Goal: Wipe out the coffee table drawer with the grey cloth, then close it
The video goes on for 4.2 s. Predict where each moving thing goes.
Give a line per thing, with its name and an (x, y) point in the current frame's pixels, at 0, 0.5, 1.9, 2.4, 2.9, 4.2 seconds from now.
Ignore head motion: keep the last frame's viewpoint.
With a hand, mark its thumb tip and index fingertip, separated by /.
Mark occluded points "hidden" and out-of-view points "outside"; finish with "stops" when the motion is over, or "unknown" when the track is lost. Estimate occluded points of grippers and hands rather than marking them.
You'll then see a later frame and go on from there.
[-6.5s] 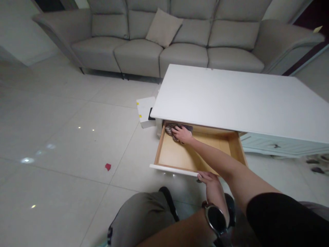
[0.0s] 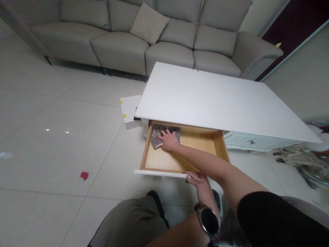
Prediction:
grey patterned cloth: (164, 136) (201, 140) (212, 137) (193, 135) (162, 130) (221, 148)
right hand: (159, 146)/(155, 137) (205, 142)/(199, 138) (212, 139)/(208, 140) (190, 136)/(186, 136) (160, 132)/(158, 133) (230, 155)/(221, 146)

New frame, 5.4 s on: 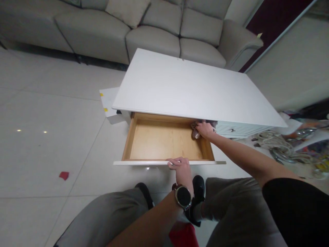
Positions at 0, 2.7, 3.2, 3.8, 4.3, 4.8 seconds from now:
grey patterned cloth: (203, 128) hidden hidden (204, 145) (205, 139) (204, 133)

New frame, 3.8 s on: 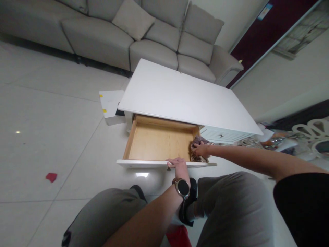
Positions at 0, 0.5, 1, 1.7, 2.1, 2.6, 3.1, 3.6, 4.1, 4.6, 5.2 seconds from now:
grey patterned cloth: (198, 148) (199, 142) (198, 137) (197, 134) (199, 148) (197, 137) (198, 142) (199, 146) (198, 139) (196, 136) (197, 142)
right hand: (202, 156)/(199, 157) (203, 148)/(196, 144) (199, 144)/(195, 142) (190, 139)/(189, 140) (194, 157)/(193, 156) (198, 142)/(194, 141) unknown

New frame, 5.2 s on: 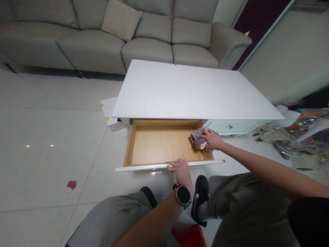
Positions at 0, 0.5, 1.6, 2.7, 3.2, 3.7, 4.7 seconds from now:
grey patterned cloth: (201, 138) (201, 138) (190, 130) (180, 133) (151, 133) (154, 135) (187, 148)
right hand: (206, 144)/(200, 138) (205, 143)/(199, 137) (189, 135)/(185, 131) (179, 136)/(177, 132) (149, 137)/(148, 134) (155, 137)/(150, 137) (190, 149)/(188, 148)

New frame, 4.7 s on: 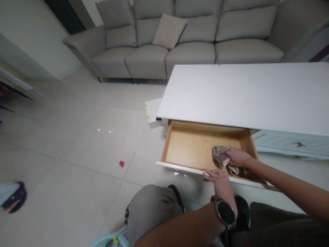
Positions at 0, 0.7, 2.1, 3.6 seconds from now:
grey patterned cloth: (224, 158) hidden (222, 155) (217, 148)

